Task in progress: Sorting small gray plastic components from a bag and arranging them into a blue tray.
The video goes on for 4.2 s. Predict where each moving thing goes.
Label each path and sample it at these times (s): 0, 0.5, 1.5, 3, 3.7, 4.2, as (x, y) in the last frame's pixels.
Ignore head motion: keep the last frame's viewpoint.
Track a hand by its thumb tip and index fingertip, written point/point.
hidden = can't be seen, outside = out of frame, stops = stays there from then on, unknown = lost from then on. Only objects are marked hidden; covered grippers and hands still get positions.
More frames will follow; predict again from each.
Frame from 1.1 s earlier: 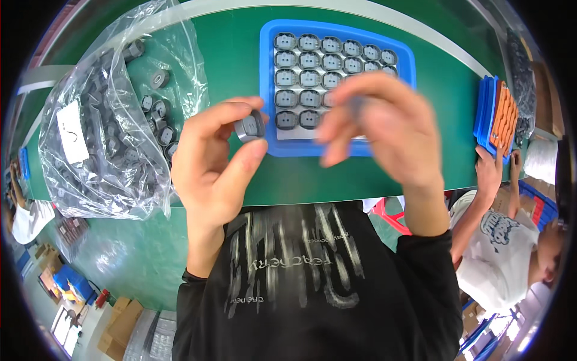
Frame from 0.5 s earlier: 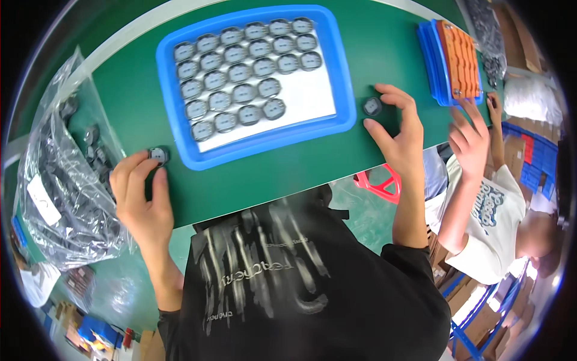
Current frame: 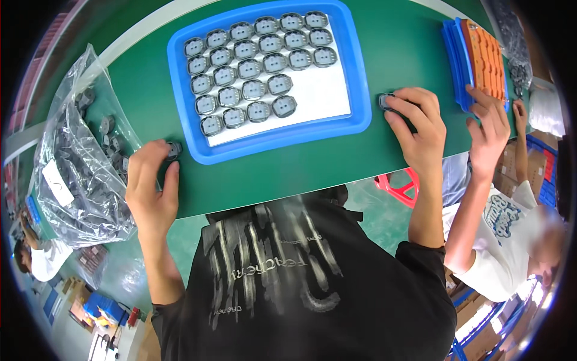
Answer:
small gray plastic component: (172, 150) (304, 92) hidden (306, 79) stops
small gray plastic component: (387, 101) (351, 78) hidden (330, 75) stops
small gray plastic component: hidden hidden hidden (114, 123) (309, 103) (307, 100)
small gray plastic component: hidden hidden hidden (407, 95) (330, 100) (329, 96)
left hand: (168, 164)/(166, 149) (291, 109)/(297, 105) (124, 149)/(112, 132) (116, 138)/(105, 113) (296, 111)/(310, 88) (281, 114)/(299, 75)
right hand: (390, 115)/(391, 102) (364, 92)/(362, 82) (233, 83)/(201, 65) (413, 108)/(414, 97) (343, 107)/(341, 103) (342, 105)/(339, 92)

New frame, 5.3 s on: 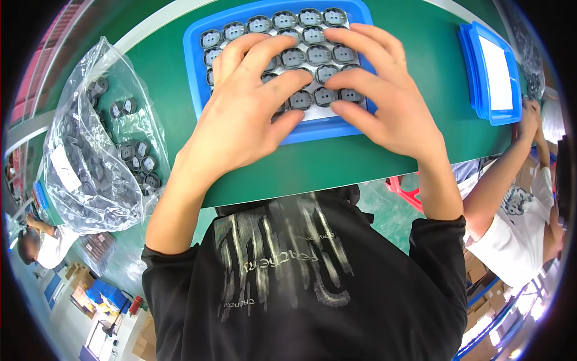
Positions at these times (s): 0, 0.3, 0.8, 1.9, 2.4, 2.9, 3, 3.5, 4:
left hand: (286, 113)/(305, 83) (268, 99)/(274, 63) (214, 109)/(201, 85) (237, 124)/(208, 72) unknown
right hand: (340, 104)/(339, 91) (360, 98)/(356, 73) (345, 110)/(333, 82) (345, 106)/(332, 48) (367, 111)/(363, 45) (362, 114)/(372, 73) (356, 116)/(367, 74) (350, 122)/(355, 80) (350, 133)/(354, 100)

